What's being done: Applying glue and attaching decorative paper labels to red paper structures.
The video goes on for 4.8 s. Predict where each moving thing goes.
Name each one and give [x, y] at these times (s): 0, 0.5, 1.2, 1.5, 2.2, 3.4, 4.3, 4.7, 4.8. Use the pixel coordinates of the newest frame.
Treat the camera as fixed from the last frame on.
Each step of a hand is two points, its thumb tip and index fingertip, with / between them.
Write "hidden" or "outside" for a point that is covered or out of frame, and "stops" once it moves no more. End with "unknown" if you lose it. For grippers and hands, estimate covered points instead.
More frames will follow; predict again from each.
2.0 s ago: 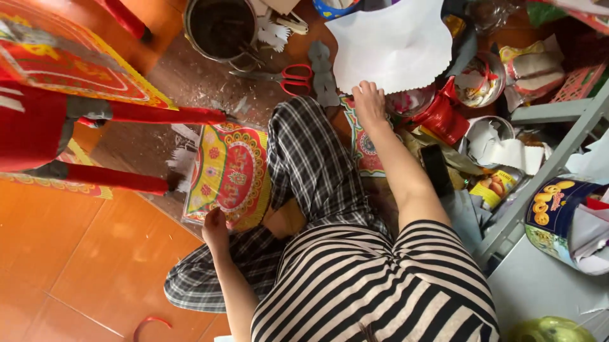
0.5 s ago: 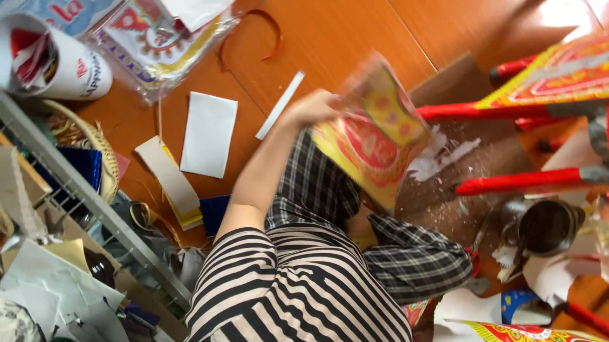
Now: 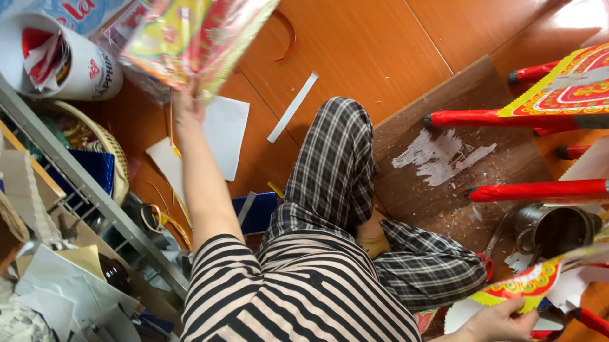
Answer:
plastic pack of yellow-red labels: [195, 40] [264, 35] stops
yellow-red paper label with white back: [528, 283] [475, 214] [434, 188] [431, 181] [426, 178] [423, 182] [424, 177] [411, 183] [415, 181]
thin glue stick: hidden hidden [570, 249] [535, 243] [488, 233] [412, 145] [413, 148] [447, 206] [462, 201]
left hand: [195, 68]/[182, 66] [384, 124]/[385, 108] [424, 158]/[419, 149] [412, 163]/[418, 146] [398, 158]/[411, 132] [392, 150]/[396, 146] [390, 147]/[396, 145] [386, 149]/[393, 148] [385, 149]/[392, 147]
right hand: [518, 301]/[527, 299] [428, 205]/[429, 197] [570, 259]/[573, 260] [538, 259]/[551, 256] [499, 274]/[500, 257] [415, 174]/[415, 162] [424, 182]/[424, 169] [458, 233]/[457, 222] [473, 237]/[472, 227]

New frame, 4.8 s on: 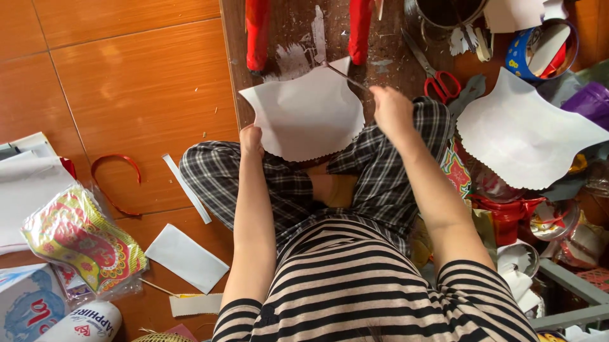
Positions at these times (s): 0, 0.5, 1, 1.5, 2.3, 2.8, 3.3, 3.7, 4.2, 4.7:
yellow-red paper label with white back: [306, 114] [302, 109] [303, 109] [305, 110] [312, 109] [331, 119] outside outside outside [335, 17]
thin glue stick: [347, 78] [358, 70] [370, 79] [463, 10] hidden hidden hidden hidden hidden hidden
left hand: [259, 131]/[262, 121] [255, 130]/[256, 120] [254, 129]/[257, 126] [265, 122]/[267, 118] [297, 103]/[291, 83] [238, 52]/[256, 40] outside outside outside outside
right hand: [377, 98]/[368, 91] [390, 81]/[381, 78] [404, 80]/[398, 80] [484, 46]/[479, 40] [305, 69]/[305, 68] [344, 92]/[343, 90] outside outside outside outside

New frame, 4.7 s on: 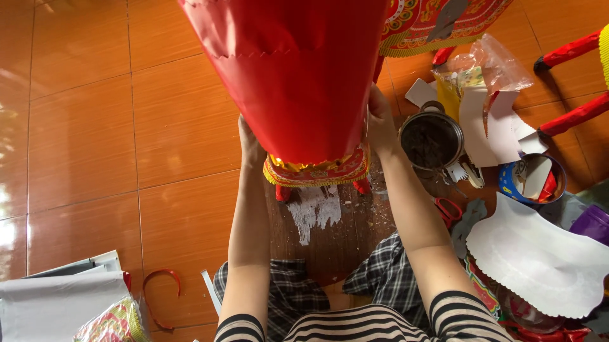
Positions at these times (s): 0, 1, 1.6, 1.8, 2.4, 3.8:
yellow-red paper label with white back: [317, 172] [288, 172] [299, 170] [300, 170] [299, 166] [322, 150]
red paper horse: [306, 90] [330, 114] [328, 113] [328, 113] [296, 113] [337, 79]
left hand: [258, 105]/[263, 94] [253, 99]/[262, 96] [255, 161]/[258, 162] [267, 166]/[263, 164] [263, 174]/[263, 161] [287, 186]/[277, 170]
right hand: [363, 89]/[358, 97] [384, 135]/[381, 138] [397, 125]/[394, 124] [349, 106]/[346, 105] [324, 87]/[319, 82] [345, 183]/[347, 168]

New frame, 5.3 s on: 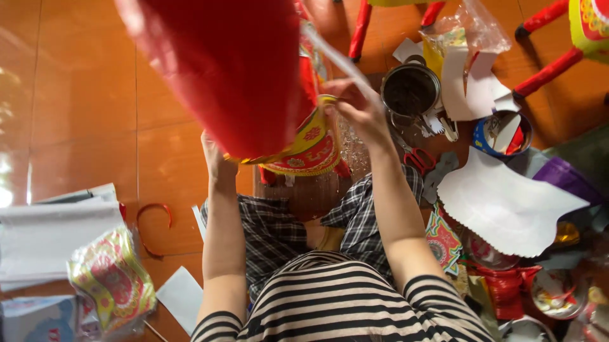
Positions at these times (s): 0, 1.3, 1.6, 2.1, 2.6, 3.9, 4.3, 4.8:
yellow-red paper label with white back: [303, 150] [278, 141] [276, 124] [274, 129] hidden [299, 147] [317, 152] [300, 149]
red paper horse: [252, 85] [322, 82] [337, 86] [340, 98] [320, 105] [225, 109] [261, 123] [343, 83]
left hand: [233, 109]/[238, 103] [253, 79]/[263, 86] [257, 71]/[264, 74] [259, 71]/[262, 69] [256, 96]/[261, 89] [249, 149]/[253, 139] [250, 137]/[257, 130] [267, 178]/[258, 158]
right hand: [334, 102]/[336, 89] [361, 97]/[365, 110] [355, 91]/[360, 99] [371, 105]/[377, 103] [329, 82]/[332, 69] [327, 173]/[335, 150] [328, 135]/[331, 104] [338, 169]/[346, 147]

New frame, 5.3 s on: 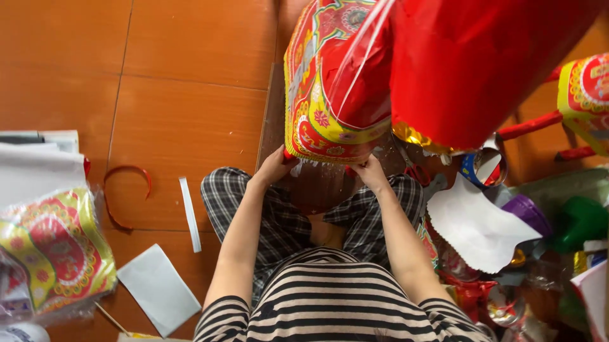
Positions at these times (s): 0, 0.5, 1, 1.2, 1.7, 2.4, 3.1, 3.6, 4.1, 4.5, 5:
yellow-red paper label with white back: [333, 138] [315, 140] [315, 137] [319, 136] [337, 136] [357, 133] [345, 137] [330, 139] [317, 124] [340, 129] [341, 130]
red paper horse: [390, 76] [343, 61] [281, 53] [283, 52] [285, 59] [302, 70] [276, 78] [290, 75] [287, 62] [293, 59] [287, 61]
left hand: [302, 164]/[292, 151] [295, 156]/[284, 147] [294, 157]/[282, 156] [294, 157]/[283, 158] [291, 156]/[284, 155] [294, 157]/[287, 157] [289, 159]/[278, 149] [304, 188]/[297, 182] [367, 164]/[369, 134] [364, 135]/[358, 96] [353, 102]/[353, 88]
right hand: [349, 163]/[353, 151] [382, 133]/[378, 123] [377, 86]/[379, 66] [379, 88]/[377, 66] [394, 86]/[399, 79] [393, 91]/[392, 89] [391, 79]/[390, 71] [365, 145]/[365, 128] [348, 150]/[352, 138] [351, 151]/[357, 138] [355, 153]/[359, 139]

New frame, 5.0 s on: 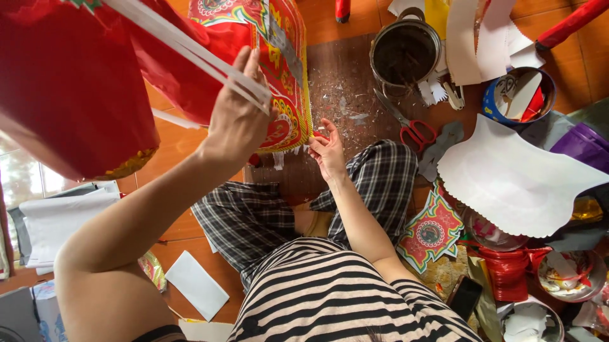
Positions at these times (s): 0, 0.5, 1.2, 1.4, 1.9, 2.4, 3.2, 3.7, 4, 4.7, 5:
yellow-red paper label with white back: [276, 123] [250, 124] [276, 127] [277, 127] [280, 126] [262, 117] [240, 114] [238, 110] [238, 110] [293, 102] [286, 105]
red paper horse: [181, 76] [178, 82] [292, 49] [281, 47] [292, 35] [242, 14] [268, 30] [270, 25] [273, 34] [314, 12] [271, 4]
left hand: [257, 98]/[253, 82] [281, 111]/[295, 96] [268, 142]/[249, 124] [264, 145]/[248, 132] [256, 146]/[245, 133] [226, 134]/[210, 111] [235, 124]/[229, 102] [231, 128]/[227, 102] [237, 128]/[229, 99] [267, 144]/[250, 117] [260, 143]/[243, 120]
right hand: [312, 140]/[323, 119] [314, 138]/[330, 120] [320, 137]/[334, 124] [317, 140]/[340, 119] [312, 146]/[322, 124] [309, 112]/[307, 101] [170, 112]/[200, 73] [187, 93]/[207, 58] [184, 90]/[200, 60] [280, 121]/[293, 96] [370, 97]/[374, 89]

